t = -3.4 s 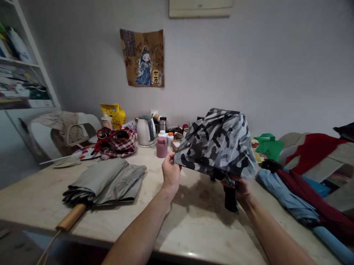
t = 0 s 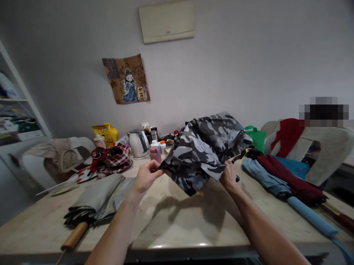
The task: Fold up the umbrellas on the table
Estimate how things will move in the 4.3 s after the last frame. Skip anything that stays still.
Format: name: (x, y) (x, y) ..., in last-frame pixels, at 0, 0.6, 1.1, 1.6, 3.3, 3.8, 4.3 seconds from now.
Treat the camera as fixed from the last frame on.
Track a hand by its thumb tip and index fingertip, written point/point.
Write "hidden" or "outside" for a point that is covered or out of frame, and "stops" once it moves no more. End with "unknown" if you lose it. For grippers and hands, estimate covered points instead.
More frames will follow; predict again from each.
grey camouflage umbrella: (206, 149) (207, 147) (206, 151) (205, 150) (196, 155) (201, 146) (215, 139)
left hand: (168, 170)/(163, 171) (209, 178)/(201, 173) (220, 210)/(217, 205) (156, 157)/(157, 155) (182, 154)/(184, 156) (161, 149)/(170, 150) (167, 156)/(167, 154)
right hand: (215, 166)/(212, 165) (217, 166)/(213, 162) (220, 167)/(214, 164) (218, 168)/(215, 166) (196, 195)/(189, 190) (202, 174)/(205, 179) (210, 164)/(211, 167)

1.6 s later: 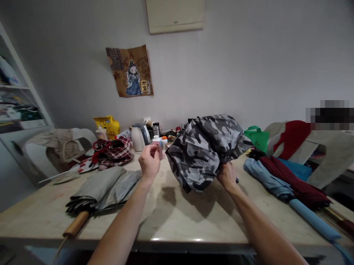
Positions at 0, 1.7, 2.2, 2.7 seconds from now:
grey camouflage umbrella: (208, 149) (200, 153) (205, 144) (221, 138)
left hand: (159, 152)/(160, 151) (185, 151)/(187, 153) (164, 144)/(173, 146) (170, 152)/(170, 150)
right hand: (221, 167)/(217, 164) (198, 193)/(190, 187) (205, 172)/(207, 178) (213, 163)/(214, 166)

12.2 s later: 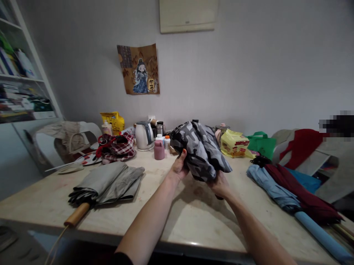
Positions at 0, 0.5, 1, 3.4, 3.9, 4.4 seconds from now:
grey camouflage umbrella: (200, 151) (197, 157) (193, 160) (195, 165) (192, 164) (189, 164)
right hand: (206, 179)/(205, 172) (202, 188)/(204, 186) (201, 190)/(202, 186) (204, 187)/(208, 191) (203, 180)/(201, 178) (203, 190)/(207, 191)

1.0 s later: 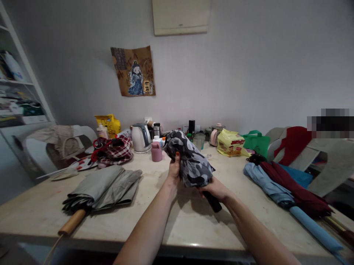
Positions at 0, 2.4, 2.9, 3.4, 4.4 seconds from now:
right hand: (199, 190)/(200, 186) (202, 187)/(206, 191) (201, 180)/(199, 179) (201, 190)/(205, 191) (197, 187)/(197, 185)

